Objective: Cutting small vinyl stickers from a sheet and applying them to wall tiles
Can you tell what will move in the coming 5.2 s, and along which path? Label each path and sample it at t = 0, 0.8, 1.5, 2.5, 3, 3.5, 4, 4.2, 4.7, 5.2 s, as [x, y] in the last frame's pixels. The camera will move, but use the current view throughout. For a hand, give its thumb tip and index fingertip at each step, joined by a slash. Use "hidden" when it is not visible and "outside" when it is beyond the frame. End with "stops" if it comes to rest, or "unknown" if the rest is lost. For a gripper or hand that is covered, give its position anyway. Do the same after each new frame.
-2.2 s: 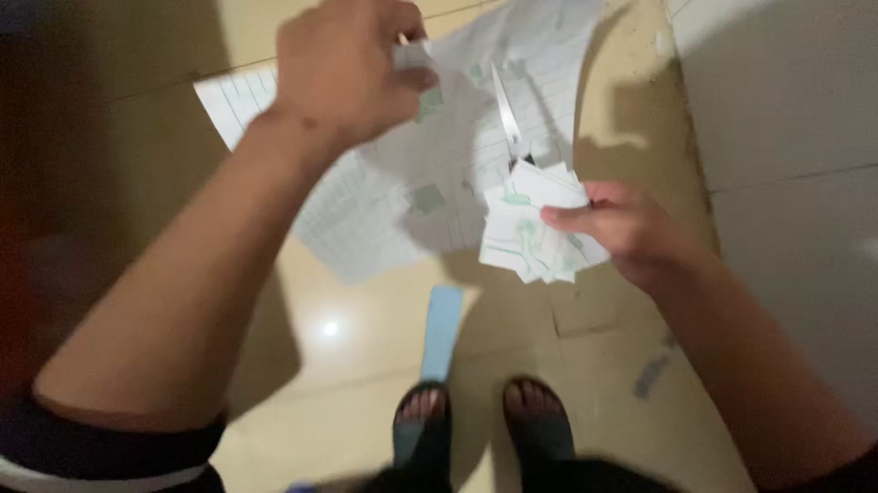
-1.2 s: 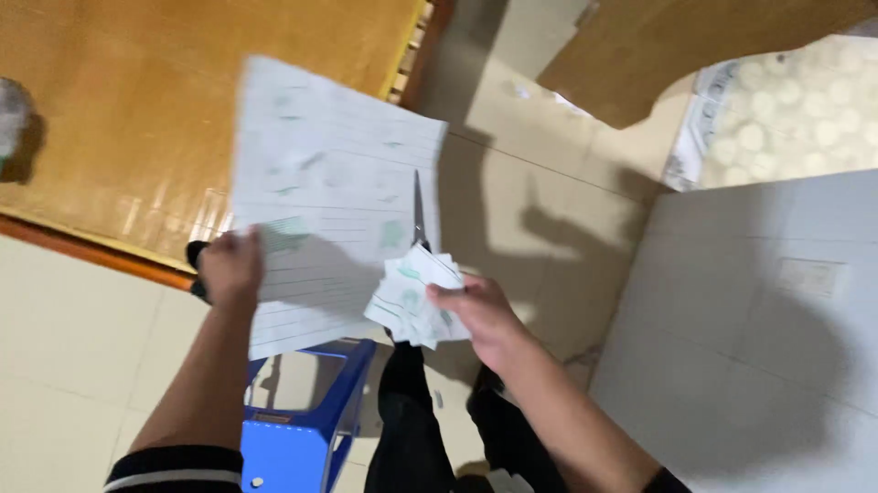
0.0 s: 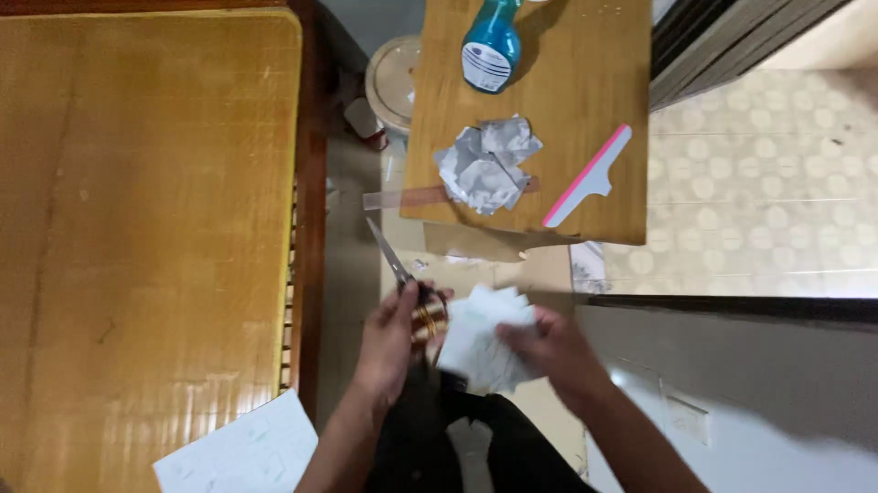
scissors with amber handles: [406, 279] [450, 161] [463, 149] [475, 142] [471, 144] [457, 143] [449, 144] [499, 135] [510, 121] [606, 162]
stack of cut white stickers: [487, 337] [506, 173] [530, 159] [538, 159] [542, 164] [544, 164] [546, 165] [560, 152] [559, 144] [548, 128]
left hand: [415, 283]/[433, 289] [482, 173]/[462, 184] [489, 147]/[477, 164] [517, 161]/[492, 150] [514, 158]/[493, 146] [499, 155]/[478, 145] [483, 144]/[470, 144] [539, 146]/[524, 142] [543, 141]/[536, 140] [601, 189]/[596, 160]
right hand: [499, 331]/[499, 328] [516, 179]/[515, 181] [555, 169]/[551, 179] [569, 170]/[554, 180] [573, 186]/[559, 193] [574, 189]/[571, 187] [578, 186]/[569, 190] [557, 179]/[554, 180] [581, 173]/[572, 161] [585, 147]/[563, 155]

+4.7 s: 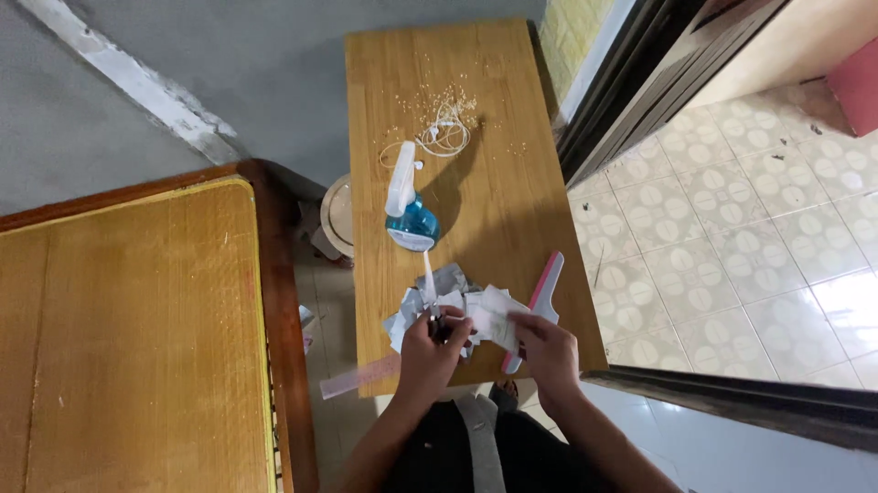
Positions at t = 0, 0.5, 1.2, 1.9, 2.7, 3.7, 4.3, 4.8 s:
scissors with amber handles: [434, 310] [532, 333] [556, 328] [550, 327] [551, 336] stops
stack of cut white stickers: [487, 315] [464, 315] stops
square sticker with green drawing: hidden hidden [445, 280] [533, 157] [498, 214] [415, 299] [320, 294] [342, 292]
left hand: [468, 324]/[463, 319] [527, 385]/[521, 339] [438, 278]/[419, 263] [457, 212]/[444, 185] [469, 217]/[472, 205] [394, 300]/[396, 301] [316, 302]/[299, 309] [335, 298]/[315, 298]

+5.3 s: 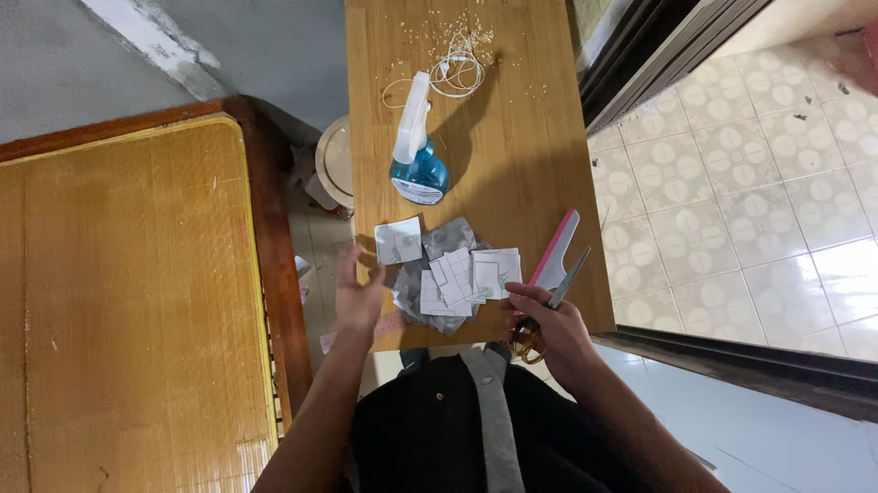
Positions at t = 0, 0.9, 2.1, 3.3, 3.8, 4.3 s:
scissors with amber handles: [556, 301] [560, 305] [542, 304] [579, 328] [571, 332] [610, 326]
square sticker with grid backing: [440, 299] [440, 299] [476, 298] [506, 317] [499, 315] [549, 286]
left hand: [385, 274]/[361, 255] [440, 308]/[416, 291] [447, 308]/[453, 303] [425, 303]/[425, 283] [462, 327]/[446, 298] [396, 268]/[392, 230]
right hand: [512, 297]/[507, 288] [517, 301]/[513, 294] [490, 299]/[494, 306] [523, 324]/[532, 337] [508, 341]/[523, 329] [555, 318]/[564, 310]

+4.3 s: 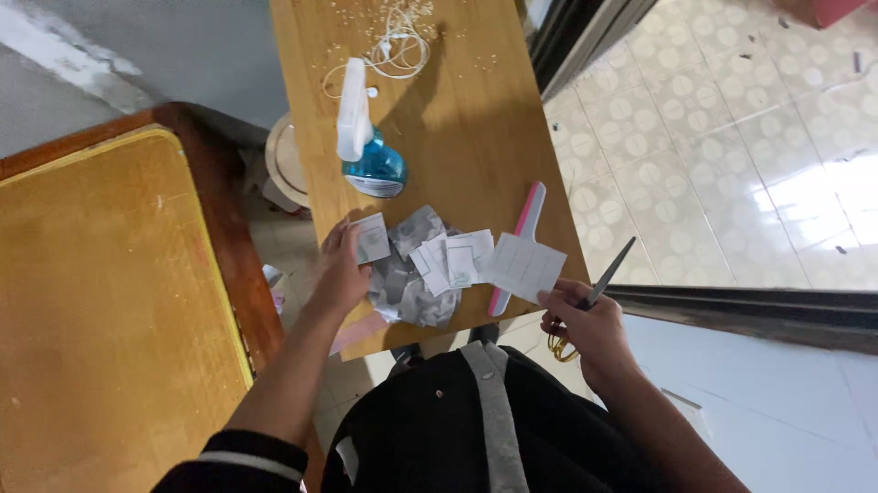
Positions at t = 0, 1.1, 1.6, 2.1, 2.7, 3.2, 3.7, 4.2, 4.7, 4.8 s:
scissors with amber handles: [591, 297] [563, 308] [565, 306] [567, 312] [493, 280] [507, 292] [612, 322] [624, 339] [620, 349] [622, 349]
stack of cut white stickers: [454, 260] [454, 260] [454, 260] [454, 260] [454, 260] [454, 260] [454, 260] [481, 260] [474, 245] [455, 222]
square sticker with green drawing: [368, 238] [403, 325] [412, 313] [334, 288] [340, 311] [419, 321] [566, 312] [583, 322] stops
square sticker with grid backing: [525, 267] [488, 299] [490, 294] [486, 286] [423, 282] [409, 257] stops
left hand: [369, 267]/[359, 229] [368, 318]/[392, 307] [402, 293]/[401, 294] [332, 303]/[328, 289] [314, 296]/[325, 298] [415, 320]/[396, 302] [456, 299]/[464, 236] [456, 300]/[473, 247] [454, 258]/[455, 245] [449, 236]/[438, 234]
right hand: [536, 297]/[544, 287] [517, 309]/[520, 316] [521, 306]/[524, 318] [517, 300]/[528, 304] [454, 298]/[458, 295] [463, 295]/[465, 297] [569, 319]/[577, 323] [580, 327]/[586, 333] [577, 335]/[581, 342] [580, 333]/[584, 341]

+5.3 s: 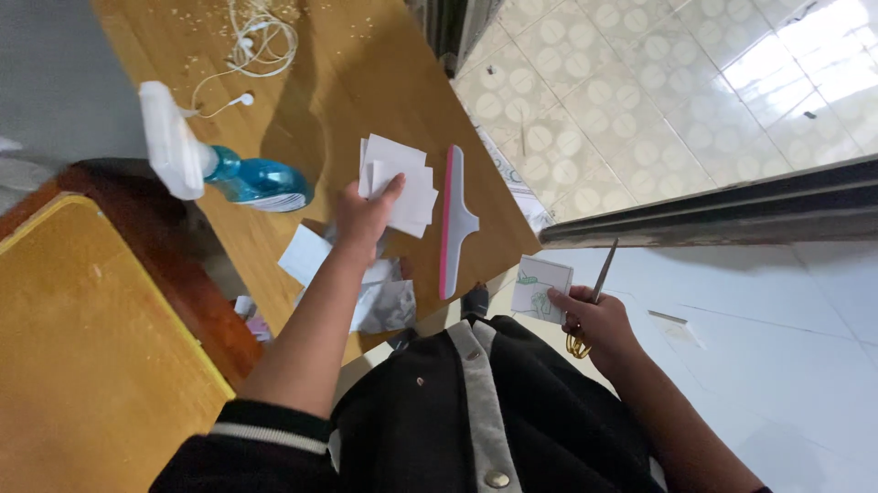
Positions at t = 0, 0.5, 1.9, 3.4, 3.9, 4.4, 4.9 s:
scissors with amber handles: [594, 297] [579, 285] [595, 267] [692, 431] outside outside outside
stack of cut white stickers: [398, 185] [420, 180] stops
square sticker with green drawing: [542, 289] [529, 279] [520, 273] [520, 370] outside outside outside
square sticker with grid backing: [305, 255] [313, 253] [320, 271] stops
gray marbled square sticker: [388, 305] [388, 305] [407, 195] hidden hidden hidden hidden
left hand: [403, 178]/[385, 191] [348, 279]/[300, 243] [433, 246]/[406, 225] [510, 388]/[487, 327] outside outside outside
right hand: [550, 292]/[558, 298] [534, 282]/[542, 288] [528, 281]/[545, 280] [601, 397]/[611, 363] outside outside outside

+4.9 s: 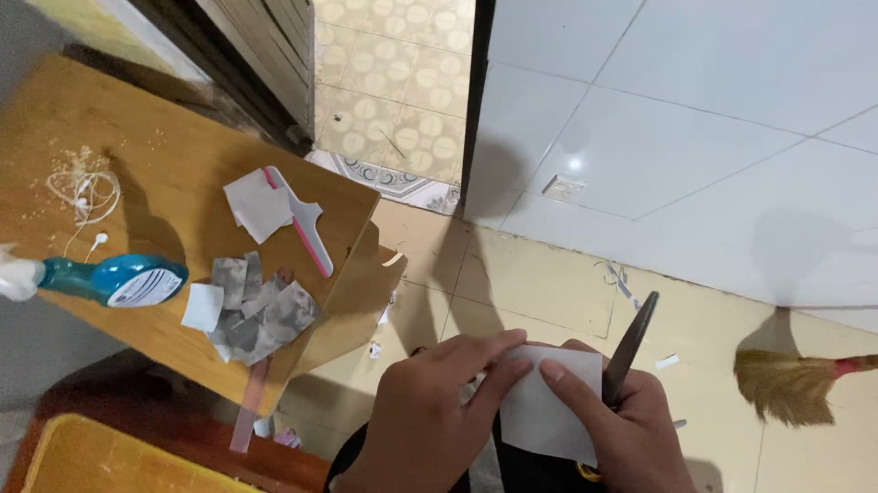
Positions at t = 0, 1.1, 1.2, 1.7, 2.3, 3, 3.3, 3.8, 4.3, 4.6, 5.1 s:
scissors with amber handles: [613, 379] [615, 402] [613, 404] [617, 413] [617, 413] [614, 412] [608, 411] [590, 375] [475, 304] stops
stack of cut white stickers: [259, 205] [259, 205] [259, 205] [259, 205] [259, 205] [259, 205] [259, 205] [259, 205] [259, 205] [273, 202] [276, 216]
square sticker with green drawing: [551, 403] [581, 442] [582, 444] [594, 450] [597, 449] [592, 453] [588, 447] [574, 412] [421, 314] [429, 313] [429, 317]
left hand: [520, 364]/[521, 333] [586, 395]/[597, 386] [590, 397]/[600, 385] [605, 411]/[598, 396] [606, 409]/[596, 400] [602, 413]/[600, 393] [602, 408]/[576, 393] [572, 372]/[548, 361] [398, 268]/[378, 266] [284, 222]/[258, 168] [273, 225]/[258, 201]
right hand: [550, 368]/[544, 375] [551, 460]/[569, 445] [546, 458]/[566, 449] [565, 462]/[578, 457] [567, 461]/[587, 458] [567, 464]/[571, 459] [561, 462]/[570, 451] [552, 420]/[550, 412] [416, 321]/[415, 322] [422, 305]/[426, 325] [421, 306]/[421, 327]

